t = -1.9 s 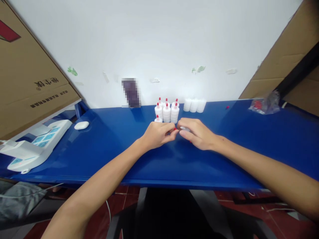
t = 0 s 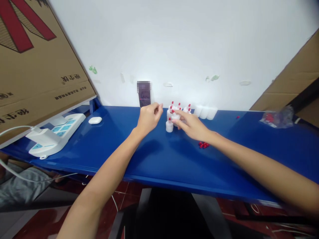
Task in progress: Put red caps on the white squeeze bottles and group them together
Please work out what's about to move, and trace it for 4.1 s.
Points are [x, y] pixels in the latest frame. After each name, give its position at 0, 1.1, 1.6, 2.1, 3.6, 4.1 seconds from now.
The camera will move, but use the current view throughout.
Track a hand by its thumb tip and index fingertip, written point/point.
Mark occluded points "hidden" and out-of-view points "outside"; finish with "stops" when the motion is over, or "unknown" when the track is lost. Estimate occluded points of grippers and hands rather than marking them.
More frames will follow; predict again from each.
white squeeze bottle: [175, 117] [178, 120] [187, 127] [189, 127] hidden hidden
left hand: [163, 105]/[158, 115] [176, 113]/[181, 110] [190, 123]/[188, 122] [189, 125]/[186, 125] [171, 127]/[174, 134] [168, 122]/[168, 129]
right hand: [172, 121]/[169, 115] [179, 125]/[178, 115] [188, 121]/[185, 119] [187, 122]/[184, 118] [188, 125]/[186, 130] [168, 142]/[167, 143]

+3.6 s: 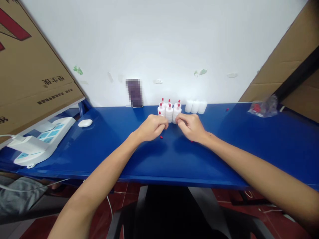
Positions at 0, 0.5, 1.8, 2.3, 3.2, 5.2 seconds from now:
white squeeze bottle: hidden hidden [179, 126] [181, 124] hidden [161, 117]
left hand: [161, 125]/[165, 131] [159, 120]/[160, 127] [166, 128]/[166, 133] [166, 129]/[166, 134] [167, 130]/[172, 134] [173, 136]/[178, 142]
right hand: [179, 122]/[177, 127] [161, 139]/[160, 141] [175, 114]/[177, 123] [176, 113]/[179, 122] [178, 117]/[179, 116] unknown

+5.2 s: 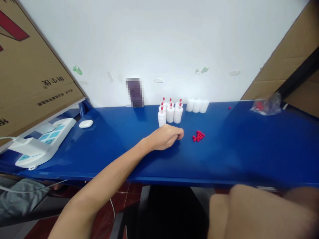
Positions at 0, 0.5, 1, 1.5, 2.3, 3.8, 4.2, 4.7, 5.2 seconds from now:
white squeeze bottle: [204, 106] [204, 106] [204, 106] [204, 106] [205, 115] [203, 118] stops
left hand: [175, 135]/[180, 141] [168, 131]/[164, 136] unknown

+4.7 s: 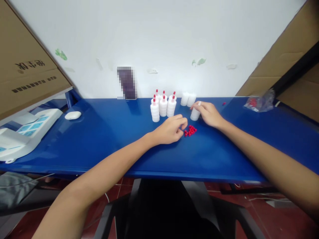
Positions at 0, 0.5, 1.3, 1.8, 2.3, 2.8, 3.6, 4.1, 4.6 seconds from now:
white squeeze bottle: [195, 112] [195, 112] [195, 112] [195, 112] [191, 113] [185, 118] [188, 119] [189, 123] [197, 117]
left hand: [178, 130]/[181, 131] [186, 133]/[185, 131] [191, 134]/[186, 132] [190, 134]/[184, 135] [187, 135]/[178, 139] [181, 120]/[174, 126] [182, 121]/[176, 126] [184, 123]/[176, 129] [188, 133]/[176, 135]
right hand: [194, 106]/[191, 111] [194, 105]/[190, 111] [193, 105]/[189, 111] [193, 105]/[189, 111] [188, 113]/[188, 113] [183, 121]/[175, 114] [183, 122]/[177, 118] [183, 131]/[183, 126] [186, 115]/[193, 123]

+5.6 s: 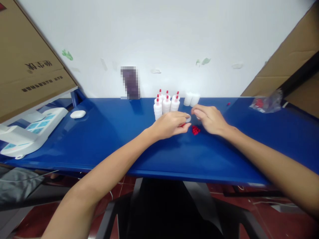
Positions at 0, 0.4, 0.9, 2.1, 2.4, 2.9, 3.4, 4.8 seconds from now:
white squeeze bottle: hidden hidden hidden hidden [205, 118] [197, 121] [207, 114] hidden
white nozzle top: [188, 119] hidden hidden hidden hidden hidden [189, 129] hidden
left hand: [189, 124]/[180, 131] [187, 124]/[178, 129] [189, 122]/[179, 128] [194, 128]/[181, 128] [200, 131]/[188, 132] [195, 125]/[185, 129] [190, 128]/[181, 132] [196, 131]/[185, 128]
right hand: [192, 110]/[192, 116] [190, 112]/[192, 119] [190, 116]/[190, 121] [193, 119]/[202, 128] [201, 105]/[198, 118] [195, 109]/[192, 115] [190, 112]/[201, 114] [187, 128]/[186, 121]

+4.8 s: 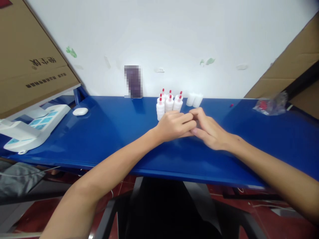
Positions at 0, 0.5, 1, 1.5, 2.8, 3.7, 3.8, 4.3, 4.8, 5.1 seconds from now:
white squeeze bottle: hidden hidden [209, 121] [202, 118] [198, 121] [202, 116] [202, 117] [203, 120] [204, 120] [205, 118]
left hand: [199, 132]/[187, 128] [200, 133]/[188, 128] [201, 130]/[184, 125] [185, 131]/[170, 134] [183, 132]/[172, 134] [179, 128]/[180, 127] [178, 125]/[181, 127] [180, 117]/[186, 116] [184, 114]/[186, 113] [185, 115]/[186, 114]
right hand: [190, 128]/[189, 121] [189, 131]/[189, 121] [203, 119]/[195, 116] [199, 107]/[200, 119] [186, 123]/[187, 120] [191, 122]/[188, 116] [190, 125]/[187, 117] [190, 128]/[185, 119] [191, 128]/[186, 120] [191, 125]/[187, 119]

